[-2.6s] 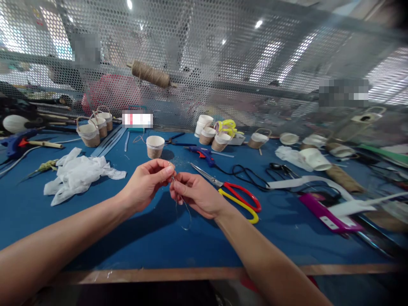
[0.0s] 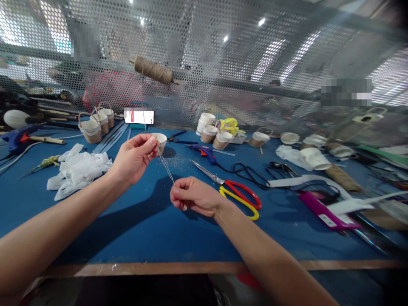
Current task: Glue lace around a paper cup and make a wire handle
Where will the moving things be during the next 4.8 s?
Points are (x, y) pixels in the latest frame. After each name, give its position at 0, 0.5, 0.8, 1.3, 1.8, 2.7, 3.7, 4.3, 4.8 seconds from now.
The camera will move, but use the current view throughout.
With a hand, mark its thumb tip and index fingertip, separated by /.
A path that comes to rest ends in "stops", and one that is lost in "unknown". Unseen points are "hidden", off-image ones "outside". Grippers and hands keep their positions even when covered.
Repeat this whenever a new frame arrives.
thin silver wire: (166, 167) (165, 166) (165, 166) (165, 162) (173, 179) (160, 182) (179, 174) (177, 159) (175, 160)
blue-handled pliers: (175, 135) (175, 135) (175, 135) (175, 135) (175, 135) (176, 137) (205, 155) (196, 168) (192, 170)
left hand: (159, 138)/(156, 142) (155, 139)/(153, 141) (155, 139)/(154, 142) (150, 138)/(149, 142) (171, 177)/(171, 181) (177, 167)/(171, 176) (189, 179)/(176, 190) (185, 155)/(182, 167) (179, 161)/(182, 171)
right hand: (169, 190)/(174, 199) (170, 183)/(168, 193) (170, 185)/(170, 195) (173, 175)/(170, 182) (179, 180)/(180, 190) (176, 136)/(177, 134) (206, 157)/(190, 148) (186, 178)/(183, 159) (184, 180)/(180, 162)

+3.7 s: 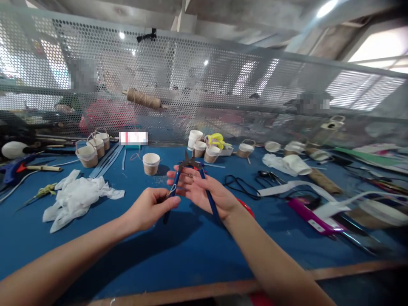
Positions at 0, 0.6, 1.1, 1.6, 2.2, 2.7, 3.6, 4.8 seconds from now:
thin silver wire: (171, 195) (168, 180) stops
blue-handled pliers: (191, 176) (186, 186) (183, 189) stops
left hand: (180, 198)/(169, 210) (174, 176)/(173, 188) (170, 182)/(174, 191) (168, 185)/(172, 191) (168, 184)/(170, 191) (170, 183)/(172, 192) (171, 183)/(171, 194) (168, 185)/(171, 192)
right hand: (191, 178)/(178, 170) (178, 197)/(174, 179) (177, 199)/(172, 182) (177, 201)/(174, 185) (174, 203)/(174, 186) (174, 204)/(174, 187) (174, 203)/(175, 190) (173, 202)/(175, 190)

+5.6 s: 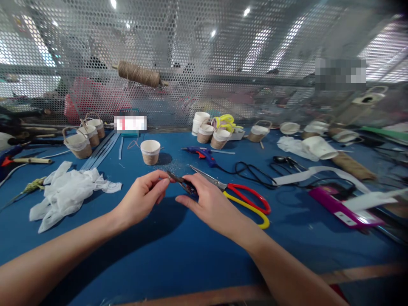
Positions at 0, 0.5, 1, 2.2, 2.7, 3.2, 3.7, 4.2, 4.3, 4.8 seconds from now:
thin silver wire: (167, 175) (167, 175) (167, 176) (165, 176) (165, 178) (163, 178) (166, 176) (165, 177) (165, 177) (152, 214)
left hand: (169, 179)/(174, 184) (170, 177)/(173, 187) (172, 178)/(172, 189) (170, 178)/(169, 185) (167, 179)/(162, 186) (164, 180)/(164, 185) (165, 183)/(166, 179) (164, 178)/(164, 178) (164, 177)/(163, 178) (170, 186)/(165, 191)
right hand: (176, 196)/(179, 184) (174, 199)/(177, 184) (176, 196)/(178, 188) (173, 197)/(177, 189) (174, 196)/(178, 190) (176, 193)/(178, 193) (178, 189)/(179, 192) (178, 189)/(181, 192) (177, 189)/(180, 192) (178, 193)/(176, 189)

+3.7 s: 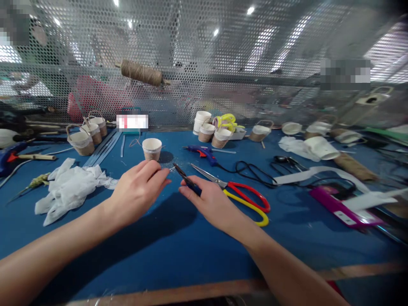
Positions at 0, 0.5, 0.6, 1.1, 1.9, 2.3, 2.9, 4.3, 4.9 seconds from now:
thin silver wire: (167, 173) (166, 174) (166, 174) (154, 209) (157, 171) (163, 165) (167, 172) (168, 166) (167, 170)
blue-handled pliers: (188, 180) (188, 180) (187, 182) (188, 184) (190, 178) (195, 172) (190, 176) (196, 173) (187, 179)
left hand: (166, 179)/(167, 175) (165, 175)/(166, 175) (165, 174)/(165, 175) (171, 182)/(166, 187) (168, 166)/(168, 176) (173, 182)/(165, 180) (169, 175)/(172, 178) (171, 186)/(162, 184) (164, 171)/(160, 176)
right hand: (179, 186)/(180, 189) (178, 186)/(182, 189) (178, 186)/(181, 189) (179, 189)/(177, 186) (181, 183)/(182, 184) (186, 176)/(188, 178) (182, 180)/(183, 180) (186, 175)/(189, 177) (178, 184)/(179, 183)

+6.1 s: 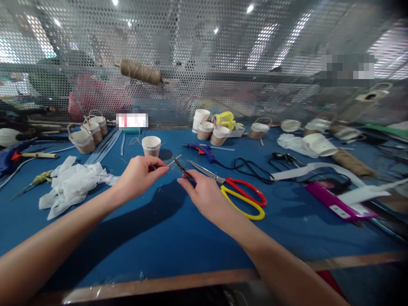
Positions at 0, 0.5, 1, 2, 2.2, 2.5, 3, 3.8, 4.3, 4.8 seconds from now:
thin silver wire: (164, 167) (164, 169) (167, 170) (161, 168) (162, 167) (165, 164) (165, 165) (168, 162) (169, 164) (172, 160)
blue-handled pliers: (187, 174) (184, 176) (184, 177) (188, 172) (189, 171) (189, 170) (188, 172) (192, 169) (189, 170) (193, 168)
left hand: (168, 168)/(166, 173) (168, 169)/(164, 174) (169, 171)/(165, 177) (171, 158)/(164, 170) (168, 159)/(166, 172) (162, 168)/(166, 164) (164, 172)/(173, 169) (162, 170)/(163, 172) (167, 165)/(164, 170) (172, 178)/(163, 181)

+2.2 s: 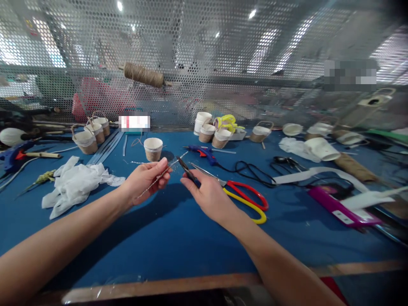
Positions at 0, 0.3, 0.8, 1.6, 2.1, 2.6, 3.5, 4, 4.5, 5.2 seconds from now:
thin silver wire: (163, 169) (167, 166) (166, 167) (170, 164) (170, 166) (174, 162) (168, 167) (169, 168) (174, 161) (172, 163)
left hand: (170, 161)/(168, 174) (164, 170)/(167, 166) (166, 174)/(175, 171) (163, 172)/(165, 174) (169, 167)/(166, 172) (174, 180)/(164, 183) (169, 169)/(163, 178) (170, 170)/(164, 179) (169, 173)/(175, 166) (168, 164)/(165, 167)
right hand: (182, 177)/(183, 180) (183, 175)/(185, 182) (180, 177)/(183, 187) (184, 173)/(186, 180) (182, 176)/(182, 181) (185, 174)/(186, 179) (176, 182)/(177, 181) (176, 185)/(177, 184) (182, 175)/(183, 183) (183, 176)/(184, 180)

